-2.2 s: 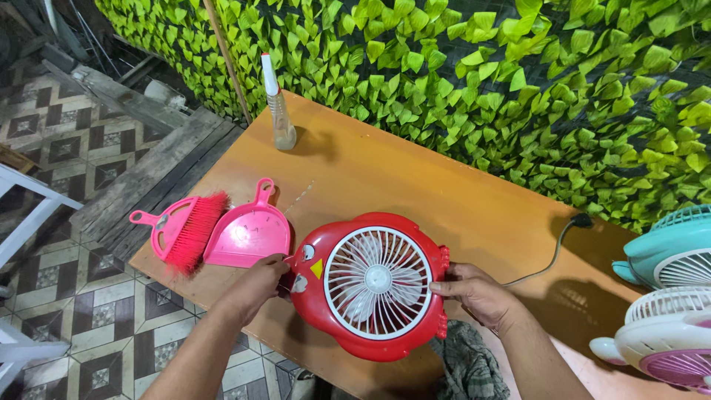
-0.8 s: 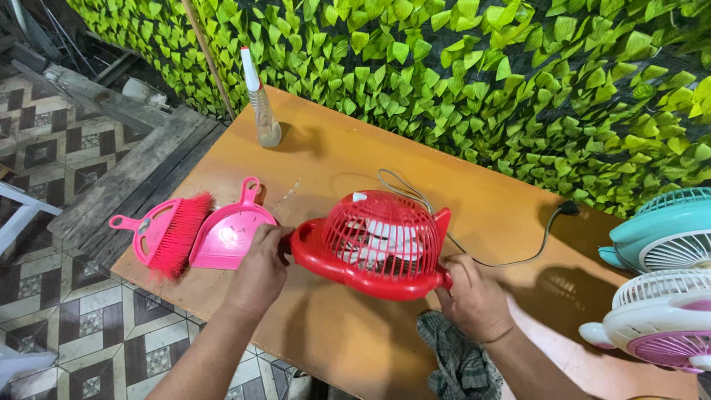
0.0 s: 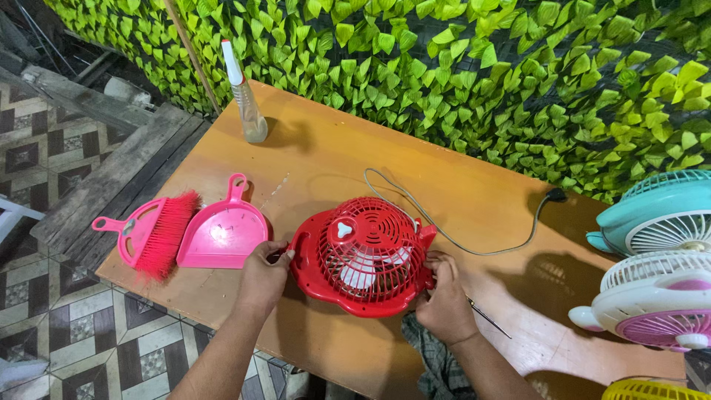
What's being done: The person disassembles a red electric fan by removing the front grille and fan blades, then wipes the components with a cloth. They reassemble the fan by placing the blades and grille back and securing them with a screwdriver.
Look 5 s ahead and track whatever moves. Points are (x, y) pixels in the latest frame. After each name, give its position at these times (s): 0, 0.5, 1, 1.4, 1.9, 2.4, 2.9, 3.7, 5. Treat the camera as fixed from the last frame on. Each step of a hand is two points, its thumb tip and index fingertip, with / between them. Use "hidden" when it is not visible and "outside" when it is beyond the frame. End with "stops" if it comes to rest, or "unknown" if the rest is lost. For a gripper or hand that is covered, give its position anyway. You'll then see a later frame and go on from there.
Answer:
red bird-shaped electric fan: (361, 256) (357, 256) (354, 256) (357, 255) (357, 258) (357, 257) (354, 258) (341, 265) (356, 262)
yellow and black screwdriver: (478, 310) (478, 310) (478, 310) (478, 310) (463, 291) (474, 306) (466, 307) (372, 358) (428, 316)
dark green patterned cloth: (435, 361) (435, 361) (435, 361) (435, 361) (435, 361) (435, 361) (442, 313) (462, 337) (462, 337)
left hand: (291, 252)/(285, 245) (290, 253)/(278, 247) (297, 266)/(300, 261) (299, 267)/(301, 261) (300, 271)/(302, 263) (298, 270)/(301, 262) (297, 271)/(298, 267) (290, 279)/(286, 281) (294, 280)/(297, 289)
right hand: (420, 292)/(428, 265) (420, 284)/(419, 267) (417, 285)/(414, 273) (425, 290)/(420, 273) (467, 299)/(471, 285) (463, 324)/(471, 307) (461, 313)/(475, 299) (399, 353)/(405, 337) (431, 301)/(429, 295)

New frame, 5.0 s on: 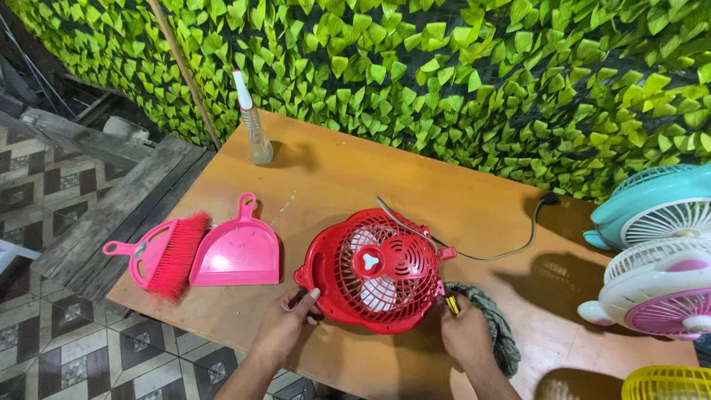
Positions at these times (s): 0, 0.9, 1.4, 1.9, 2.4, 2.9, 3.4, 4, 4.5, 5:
yellow and black screwdriver: (453, 306) (443, 347) (440, 347) (438, 346) (449, 340) (421, 328) (441, 295) (445, 291) (434, 292) (418, 254)
left hand: (316, 293)/(318, 302) (220, 254)/(216, 255) (244, 235)/(239, 230) (241, 234)/(239, 234) (257, 301)/(263, 302) (305, 257)/(300, 261) (308, 290)/(316, 291) (316, 307)/(311, 321) (314, 308)/(314, 319) (321, 309)/(316, 324)
right hand: (446, 304)/(443, 300) (436, 345)/(448, 339) (433, 347)/(443, 340) (432, 348)/(442, 341) (441, 339)/(449, 335) (408, 328)/(402, 335) (431, 294)/(431, 298) (438, 290)/(433, 295) (431, 300)/(440, 287) (394, 248)/(425, 242)

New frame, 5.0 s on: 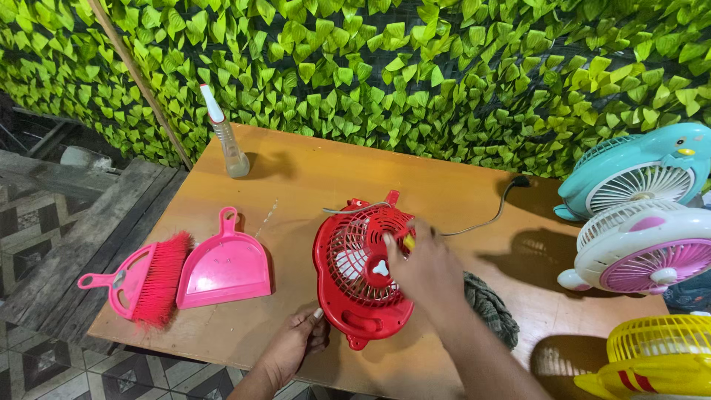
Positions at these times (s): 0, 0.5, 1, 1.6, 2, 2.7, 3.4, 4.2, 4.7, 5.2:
yellow and black screwdriver: (409, 241) hidden hidden hidden hidden hidden (428, 265) stops
left hand: (321, 309)/(318, 325) (323, 312)/(321, 328) (320, 308)/(314, 325) (315, 246)/(312, 241) (312, 248)/(312, 249) (302, 271)/(298, 265) (262, 286)/(258, 270) (292, 268)/(283, 255) (313, 261)/(311, 245) (313, 269)/(308, 254)
right hand: (385, 238)/(413, 229) (341, 250)/(403, 205) (352, 230)/(400, 209) (416, 228)/(416, 241) (410, 230)/(415, 246) (422, 245)/(421, 248) (420, 259)/(416, 262) (420, 263)/(415, 264) stops

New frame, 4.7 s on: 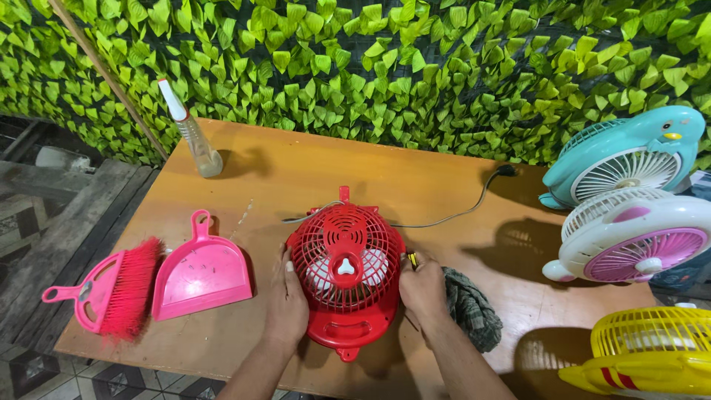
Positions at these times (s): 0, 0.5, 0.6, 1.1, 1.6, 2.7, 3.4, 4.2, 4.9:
red bird-shaped electric fan: (345, 276) (343, 283) (345, 283) (337, 284) (341, 288) (338, 296) (333, 288) (325, 292) (321, 289)
yellow and black screwdriver: (413, 261) (412, 266) (413, 269) (418, 273) (408, 269) (400, 267) (413, 287) (408, 302) (401, 303)
left hand: (289, 263)/(288, 245) (288, 272)/(284, 255) (285, 269)/(288, 257) (276, 267)/(283, 268) (281, 277)/(275, 259) (278, 273)/(272, 257) (264, 314)/(266, 302) (249, 314)/(265, 312) (253, 293)/(279, 294)
right hand: (405, 259)/(402, 257) (404, 264)/(400, 260) (404, 268)/(399, 265) (409, 269)/(406, 266) (398, 268)/(390, 255) (394, 277)/(386, 276) (399, 293)/(400, 301) (399, 296)/(403, 310) (384, 312)/(389, 289)

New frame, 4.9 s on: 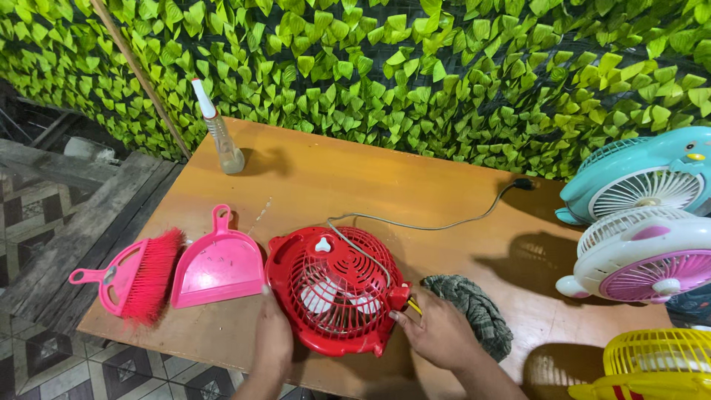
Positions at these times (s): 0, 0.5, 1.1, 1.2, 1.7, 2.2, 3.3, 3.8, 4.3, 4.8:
red bird-shaped electric fan: (333, 289) (338, 292) (345, 294) (344, 294) (344, 293) (342, 294) (379, 256) (368, 267) (357, 288) (356, 288)
yellow and black screwdriver: (414, 307) (402, 326) (452, 294) (452, 297) (454, 313) (454, 313) (454, 313) (454, 313) (454, 313) hidden
left hand: (267, 290)/(291, 292) (274, 296)/(300, 285) (274, 292)/(304, 291) (274, 291)/(303, 290) (275, 291)/(305, 298) (276, 299)/(284, 292) (315, 274)/(342, 268) (305, 281)/(323, 285) (278, 273)/(273, 265) (272, 264)/(268, 256)
right hand: (396, 315)/(401, 293) (385, 334)/(391, 313) (446, 307)/(453, 291) (455, 303)/(467, 283) (389, 268)/(394, 249) (387, 251)/(382, 251) (391, 236)/(398, 208) (352, 320)/(344, 273) (350, 368)/(352, 326) (420, 297)/(425, 288)

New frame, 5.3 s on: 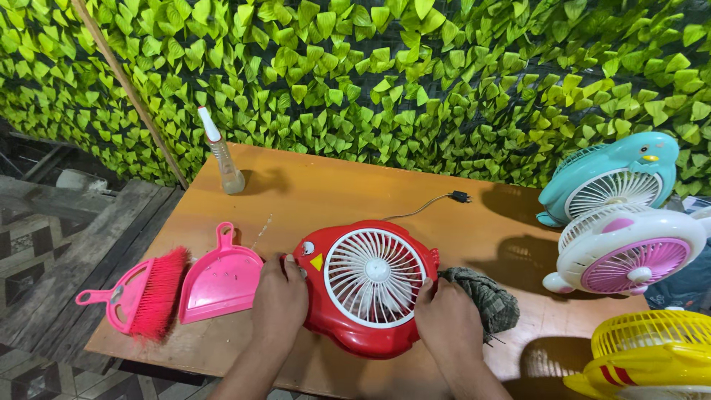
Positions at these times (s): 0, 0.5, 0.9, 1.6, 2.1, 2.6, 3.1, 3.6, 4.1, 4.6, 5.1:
left hand: (288, 258)/(285, 260) (290, 262)/(289, 272) (295, 261)/(288, 268) (299, 264)/(286, 270) (294, 267)/(304, 277) (294, 270)/(304, 282) (282, 291)/(300, 294) (275, 295)/(280, 278) (279, 305)/(284, 290) (278, 297)/(286, 307) (282, 290)/(276, 308)
right hand: (428, 282)/(434, 297) (424, 281)/(431, 292) (425, 284)/(433, 294) (424, 283)/(434, 299) (425, 283)/(428, 295) (426, 280)/(424, 281) (425, 272)/(419, 268) (422, 270)/(417, 267) stops

